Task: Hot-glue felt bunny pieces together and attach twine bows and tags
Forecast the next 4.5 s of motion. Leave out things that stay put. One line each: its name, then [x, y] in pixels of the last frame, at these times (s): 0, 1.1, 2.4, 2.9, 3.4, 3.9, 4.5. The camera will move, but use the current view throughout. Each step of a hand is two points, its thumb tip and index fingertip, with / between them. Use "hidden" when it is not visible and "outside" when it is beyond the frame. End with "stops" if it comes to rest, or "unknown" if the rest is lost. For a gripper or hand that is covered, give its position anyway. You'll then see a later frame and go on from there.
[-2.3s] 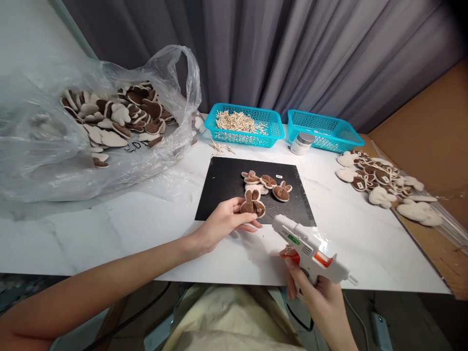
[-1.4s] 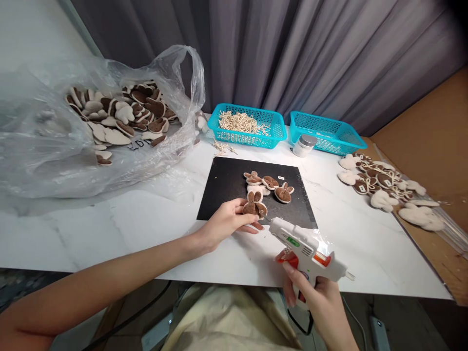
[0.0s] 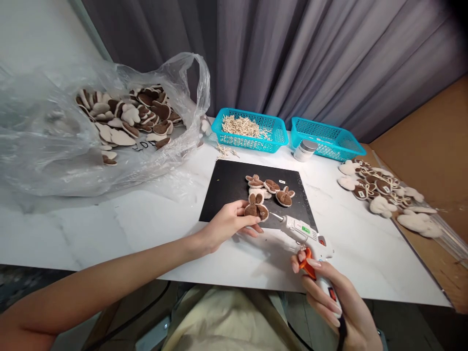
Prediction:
white hot glue gun with orange trigger: [310, 242] hidden [369, 226] stops
brown and cream felt bunny: [257, 210] [238, 185] [235, 182] [238, 188] [244, 198] [243, 195] [252, 205]
left hand: [264, 219]/[263, 213] [245, 192]/[244, 190] [241, 191]/[241, 187] [245, 196]/[244, 191] [253, 205]/[255, 200] [250, 202]/[252, 196] [258, 215]/[254, 203]
right hand: [308, 257]/[300, 266] [289, 181]/[280, 180] [246, 213]/[246, 215] [260, 207]/[258, 209] [261, 214]/[255, 211] [259, 207]/[251, 204] [264, 212]/[272, 203]

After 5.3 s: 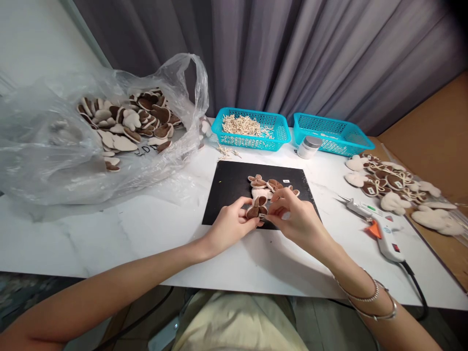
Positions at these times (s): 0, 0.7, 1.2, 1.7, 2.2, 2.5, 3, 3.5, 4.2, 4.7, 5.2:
brown and cream felt bunny: [257, 210] [257, 204] [256, 204] [256, 204] [259, 207] [257, 208] [257, 209] [256, 213] [248, 212] [246, 213] [244, 210]
cream twine bow: hidden hidden hidden hidden hidden hidden hidden hidden hidden [224, 158] [246, 168]
left hand: [263, 220]/[259, 205] [266, 214]/[261, 203] [264, 209]/[262, 202] [265, 212]/[263, 204] [267, 215]/[267, 208] [267, 216]/[268, 210] [268, 217]/[269, 214] [270, 220]/[267, 219] [261, 215]/[259, 217] [259, 217]/[258, 220] [257, 215]/[256, 216]
right hand: [270, 216]/[274, 206] [263, 210]/[271, 199] [267, 203]/[271, 201] [266, 210]/[271, 200] [268, 214]/[272, 202] [269, 213]/[271, 201] [271, 212]/[272, 201] [272, 201]/[274, 194] [230, 151]/[233, 149] [227, 157]/[222, 160] [249, 168]/[250, 167]

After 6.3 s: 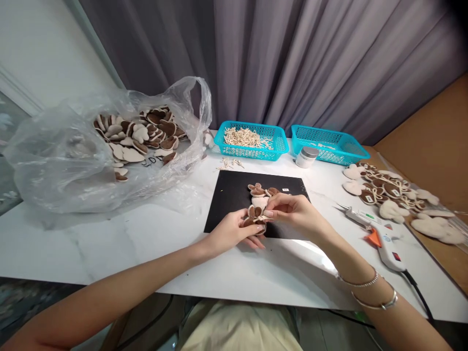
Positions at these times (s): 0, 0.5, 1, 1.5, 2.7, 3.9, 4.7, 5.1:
cream twine bow: [262, 217] [264, 218] [241, 233] [256, 219] [252, 217] [255, 213] stops
left hand: [270, 227]/[264, 220] [268, 222]/[261, 216] [263, 224]/[261, 222] [267, 222]/[263, 218] [269, 226]/[267, 220] [262, 216]/[265, 221] stops
right hand: [265, 214]/[269, 216] [267, 214]/[269, 213] [250, 240]/[236, 235] [265, 223]/[254, 226] [260, 216]/[261, 217] [264, 212]/[266, 214] stops

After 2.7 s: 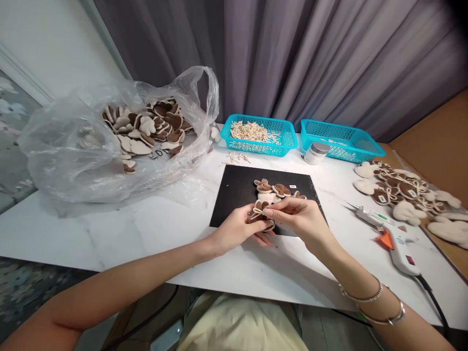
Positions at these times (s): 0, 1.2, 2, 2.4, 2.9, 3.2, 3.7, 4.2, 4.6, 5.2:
left hand: [276, 222]/[274, 216] [270, 211]/[272, 217] [267, 211]/[266, 222] [267, 209]/[270, 212] [266, 208]/[265, 218] [264, 208]/[262, 217] [262, 208]/[263, 213] [261, 206]/[257, 217] [264, 210]/[260, 220] [267, 209]/[268, 218]
right hand: [267, 211]/[268, 212] [272, 207]/[274, 210] [271, 209]/[273, 213] [274, 207]/[274, 212] [275, 207]/[273, 211] [275, 208]/[274, 212] [273, 208]/[274, 211] [271, 208]/[271, 211] [265, 223]/[272, 219] [268, 219]/[273, 223]

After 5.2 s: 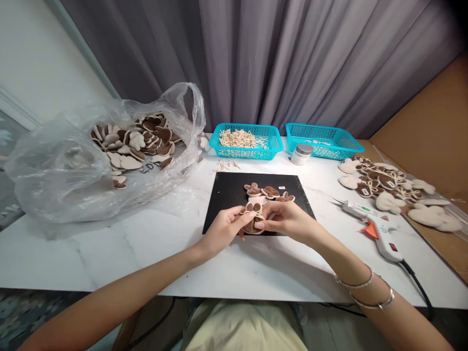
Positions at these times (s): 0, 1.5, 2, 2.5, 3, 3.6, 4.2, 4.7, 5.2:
white hot glue gun with orange trigger: [377, 225] [377, 225] [377, 225] [370, 237] [357, 262] [311, 250] [306, 248] [302, 248] [302, 246]
brown and cream felt bunny: [286, 198] [286, 198] [286, 198] [285, 201] [266, 219] [262, 217] stops
left hand: [255, 213]/[257, 222] [246, 214]/[246, 213] [259, 211]/[263, 202] [288, 201]/[282, 198] [267, 224]/[257, 219] [269, 227]/[265, 222] stops

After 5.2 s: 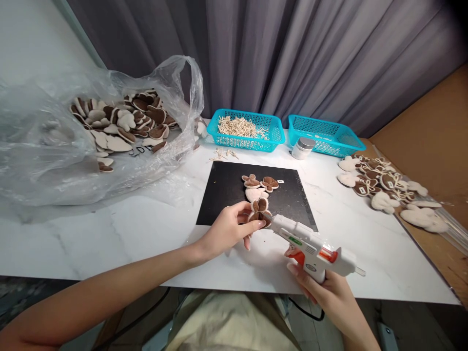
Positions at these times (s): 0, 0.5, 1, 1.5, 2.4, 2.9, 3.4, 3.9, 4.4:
white hot glue gun with orange trigger: [312, 246] [311, 245] [311, 245] [313, 243] [323, 235] [333, 255] [316, 257] [312, 255] [317, 252]
right hand: [291, 266]/[310, 296] [293, 264]/[296, 279] [294, 264]/[292, 268] [293, 260]/[299, 277] [301, 257]/[303, 261] [306, 271]/[316, 295] [298, 274]/[292, 270] [297, 273]/[292, 268] [297, 272]/[292, 266]

